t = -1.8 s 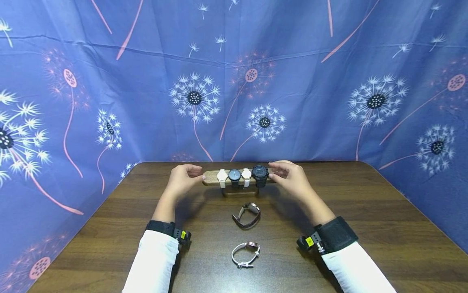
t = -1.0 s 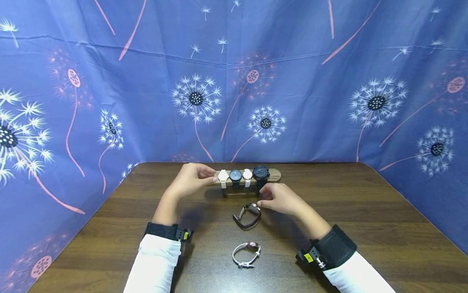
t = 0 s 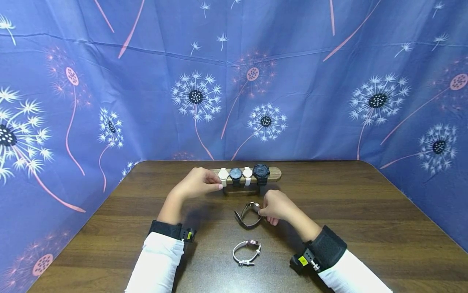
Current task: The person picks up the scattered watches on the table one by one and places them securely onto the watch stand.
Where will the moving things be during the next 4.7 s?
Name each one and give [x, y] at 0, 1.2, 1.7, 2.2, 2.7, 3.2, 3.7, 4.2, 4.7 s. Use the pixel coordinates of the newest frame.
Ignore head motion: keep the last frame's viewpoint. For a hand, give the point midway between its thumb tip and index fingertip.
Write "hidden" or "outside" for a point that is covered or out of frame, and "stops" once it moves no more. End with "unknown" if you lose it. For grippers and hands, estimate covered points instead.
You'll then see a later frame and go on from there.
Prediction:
white-faced watch with dark brown strap: [249, 214] [247, 190] [247, 186] [240, 178] [242, 183] [245, 186] [251, 177] [250, 179] [247, 176]
left hand: [226, 187] [243, 188] [243, 183] [238, 175] [245, 175] [248, 176] [255, 181] [256, 182] [252, 178]
right hand: [268, 216] [265, 192] [262, 191] [255, 185] [251, 188] [250, 189] [258, 182] stops

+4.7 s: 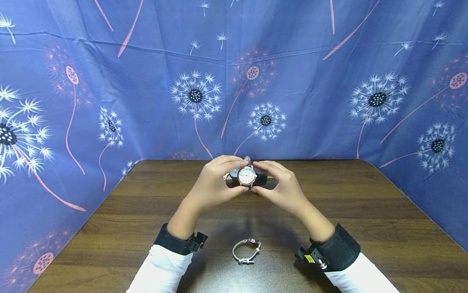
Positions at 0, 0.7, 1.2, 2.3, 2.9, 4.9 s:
white-faced watch with dark brown strap: [247, 175] [221, 160] [208, 158] [199, 172] [202, 174] [211, 173]
left hand: [252, 177] [226, 162] [212, 160] [202, 175] [205, 176] [215, 175]
right hand: [258, 177] [276, 168] [284, 170] [283, 173] [284, 175] unknown

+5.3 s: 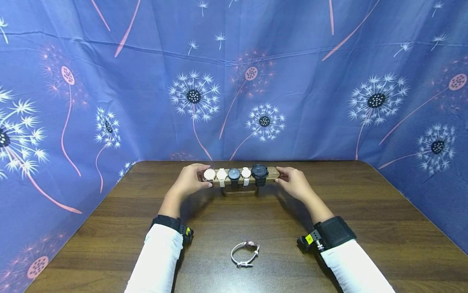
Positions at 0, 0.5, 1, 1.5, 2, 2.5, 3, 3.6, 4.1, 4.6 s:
left hand: [214, 177] [215, 177] [215, 177] [215, 178] [214, 178] [211, 176] [220, 182] [235, 206] [242, 236] [237, 252]
right hand: [282, 174] [282, 175] [282, 174] [282, 175] [282, 175] [282, 176] [273, 183] [270, 197] [270, 206] [268, 225]

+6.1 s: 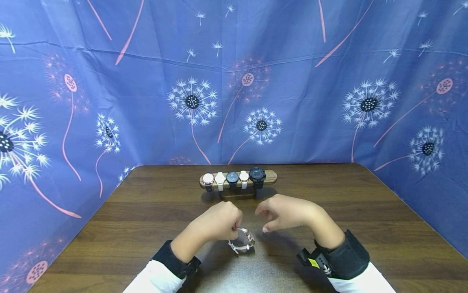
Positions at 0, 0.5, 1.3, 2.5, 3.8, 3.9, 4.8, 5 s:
small watch with thin white strap: [242, 240] [246, 216] [245, 184] [251, 182] [286, 165] [286, 166] [284, 177] [281, 178]
left hand: [236, 232] [238, 218] [244, 199] [245, 197] [206, 172] [204, 172] [200, 180] [201, 180]
right hand: [264, 226] [264, 207] [254, 184] [254, 183] [291, 165] [291, 166] [289, 176] [286, 177]

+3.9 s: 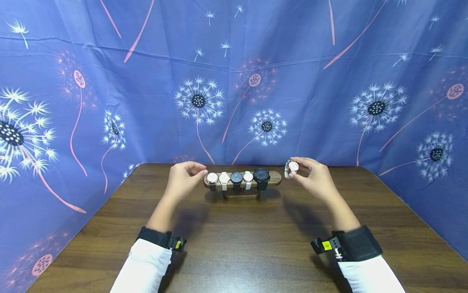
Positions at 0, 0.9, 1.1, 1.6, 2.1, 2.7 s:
small watch with thin white strap: [292, 168] [288, 178] [286, 179] [282, 178] [277, 178] [275, 178]
right hand: [297, 168] [294, 178] [291, 179] [285, 178] [280, 179] [278, 179]

